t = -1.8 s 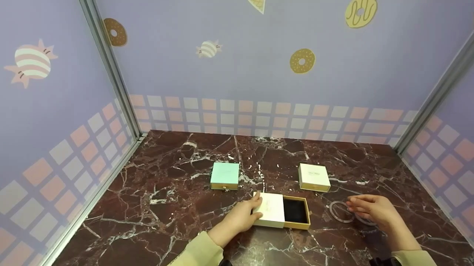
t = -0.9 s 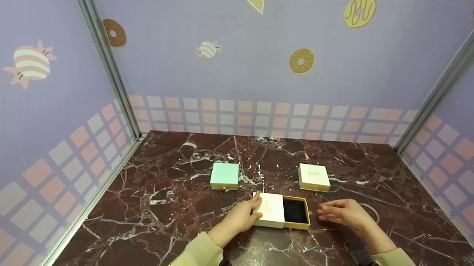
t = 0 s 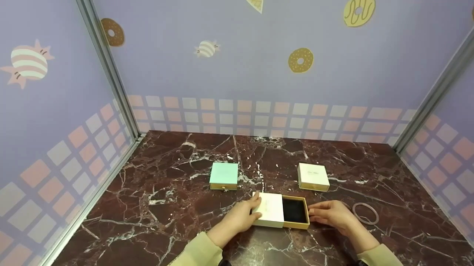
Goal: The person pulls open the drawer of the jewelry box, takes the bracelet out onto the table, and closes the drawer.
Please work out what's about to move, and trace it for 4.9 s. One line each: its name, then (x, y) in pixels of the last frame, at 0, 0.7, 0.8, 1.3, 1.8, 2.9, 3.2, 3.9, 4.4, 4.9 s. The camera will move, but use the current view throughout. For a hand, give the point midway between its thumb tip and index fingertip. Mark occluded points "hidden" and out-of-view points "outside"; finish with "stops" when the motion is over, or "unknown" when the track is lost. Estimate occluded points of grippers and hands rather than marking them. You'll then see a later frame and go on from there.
right hand: (304, 208) (303, 208) (303, 208) (303, 208) (301, 208) (294, 208) (294, 206) (294, 207) (292, 207) (290, 206)

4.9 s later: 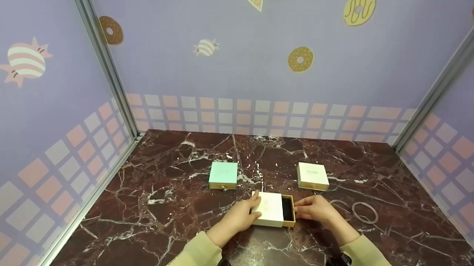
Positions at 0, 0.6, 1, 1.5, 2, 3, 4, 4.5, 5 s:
right hand: (290, 206) (289, 206) (287, 206) (284, 206) (281, 205) (279, 205) (280, 205) (283, 194) (278, 194)

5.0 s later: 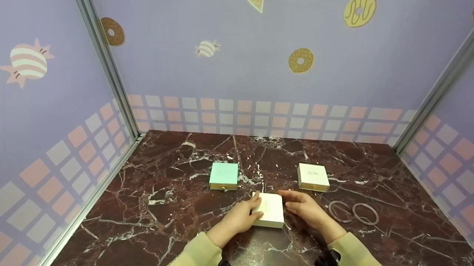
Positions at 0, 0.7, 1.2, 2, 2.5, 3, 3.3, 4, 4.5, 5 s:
cream jewelry box with drawer: (268, 210) (267, 210) (268, 208) (266, 208) (266, 208) (266, 202) (266, 193) (262, 179) stops
left hand: (260, 203) (258, 205) (248, 196) (252, 197) (251, 197) (252, 191) (252, 182) (248, 170) (248, 168) (262, 160)
right hand: (279, 195) (279, 196) (280, 199) (278, 204) (276, 203) (276, 197) (275, 187) (271, 174) (272, 173) (293, 161)

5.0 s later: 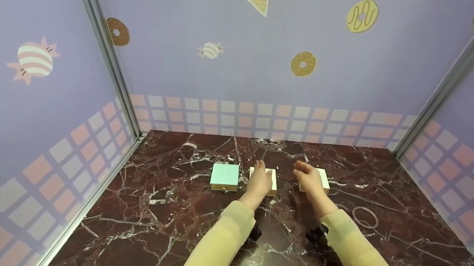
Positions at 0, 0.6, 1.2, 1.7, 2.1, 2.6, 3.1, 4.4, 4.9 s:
cream jewelry box with drawer: (316, 180) (316, 180) (312, 182) (307, 188) (306, 193) (304, 202) (296, 212) (277, 218) (277, 220)
left hand: (263, 161) (289, 166) (294, 176) (292, 178) (291, 182) (288, 191) (280, 202) (262, 208) (264, 208)
right hand: (293, 164) (322, 167) (321, 177) (314, 183) (312, 187) (310, 197) (303, 206) (285, 212) (281, 210)

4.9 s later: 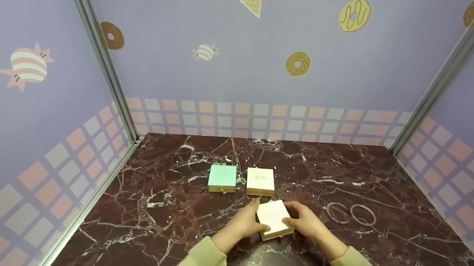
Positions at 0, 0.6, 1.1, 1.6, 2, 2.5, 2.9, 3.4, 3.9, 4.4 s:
right hand: (279, 209) (287, 211) (286, 219) (286, 216) (282, 214) (281, 213) (281, 213) (281, 213) (283, 211) (285, 211)

